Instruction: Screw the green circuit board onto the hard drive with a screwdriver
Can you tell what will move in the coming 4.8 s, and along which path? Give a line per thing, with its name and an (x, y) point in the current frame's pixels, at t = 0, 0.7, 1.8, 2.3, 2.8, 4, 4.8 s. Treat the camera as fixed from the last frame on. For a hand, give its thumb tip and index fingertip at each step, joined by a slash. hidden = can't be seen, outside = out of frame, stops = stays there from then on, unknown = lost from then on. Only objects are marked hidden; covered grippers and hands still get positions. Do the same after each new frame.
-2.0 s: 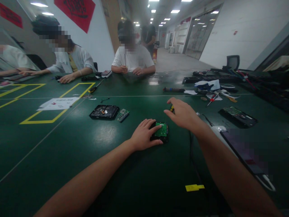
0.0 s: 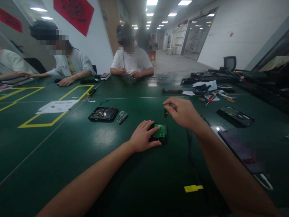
black and yellow screwdriver: (166, 113) (165, 113) (161, 117) (163, 118) (164, 116) (162, 113) (162, 116)
left hand: (161, 145)/(160, 127) (161, 145)/(160, 127) (159, 150)/(157, 130) stops
right hand: (167, 106)/(164, 106) (164, 106)/(163, 105) (158, 116)/(160, 107) (162, 110)/(162, 109) (164, 108)/(163, 107) (160, 108)/(162, 109) (160, 106)/(163, 110)

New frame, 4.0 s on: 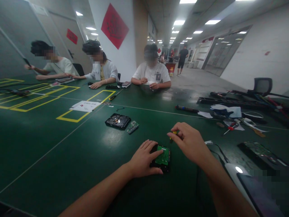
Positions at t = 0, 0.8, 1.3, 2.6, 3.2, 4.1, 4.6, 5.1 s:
right hand: (171, 132)/(173, 134) (172, 131)/(174, 135) (173, 127)/(175, 131) (172, 130)/(170, 130) (171, 131)/(171, 130) (174, 134)/(171, 134) (173, 132)/(171, 130) (175, 133)/(169, 129)

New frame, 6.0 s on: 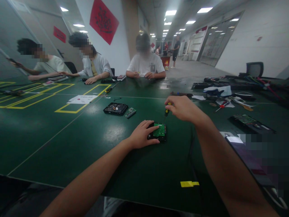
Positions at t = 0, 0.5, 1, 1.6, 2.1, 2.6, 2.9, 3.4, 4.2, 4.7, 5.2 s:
right hand: (167, 106)/(165, 106) (163, 105)/(169, 106) (165, 107)/(164, 107) (163, 107)/(163, 106) (165, 109)/(161, 107) (164, 113)/(163, 111) (166, 112)/(163, 109) (164, 112)/(163, 108) (162, 108)/(166, 105) (164, 110)/(162, 105) (164, 111)/(163, 108)

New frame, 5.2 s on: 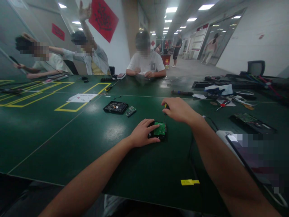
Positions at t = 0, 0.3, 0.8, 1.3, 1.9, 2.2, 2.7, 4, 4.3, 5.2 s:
right hand: (164, 109)/(163, 106) (166, 108)/(162, 106) (159, 105)/(166, 106) (165, 108)/(162, 107) (164, 108)/(165, 105) (165, 109)/(163, 106) (163, 110)/(161, 106) (165, 107)/(165, 107) (164, 107)/(163, 108) (162, 103)/(162, 104)

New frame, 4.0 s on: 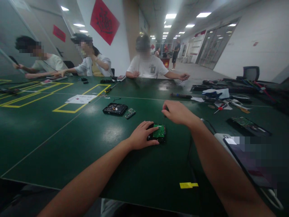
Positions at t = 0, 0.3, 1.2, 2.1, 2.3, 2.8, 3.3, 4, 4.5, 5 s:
right hand: (164, 110)/(164, 110) (163, 110)/(163, 111) (162, 106)/(161, 107) (164, 106)/(166, 102) (165, 107)/(167, 104) (164, 103)/(166, 104) (164, 103)/(166, 106) (165, 110)/(165, 108) (164, 110)/(165, 111) (171, 112)/(165, 111)

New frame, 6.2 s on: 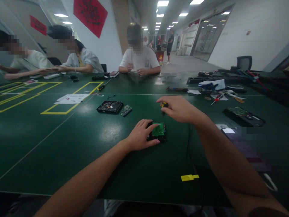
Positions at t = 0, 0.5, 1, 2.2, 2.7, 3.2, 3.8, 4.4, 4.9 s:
right hand: (162, 109)/(158, 105) (165, 108)/(160, 106) (160, 104)/(163, 106) (165, 114)/(163, 110) (162, 109)/(166, 106) (166, 112)/(163, 112) (166, 109)/(164, 110) (167, 110)/(165, 111) (168, 113)/(165, 113)

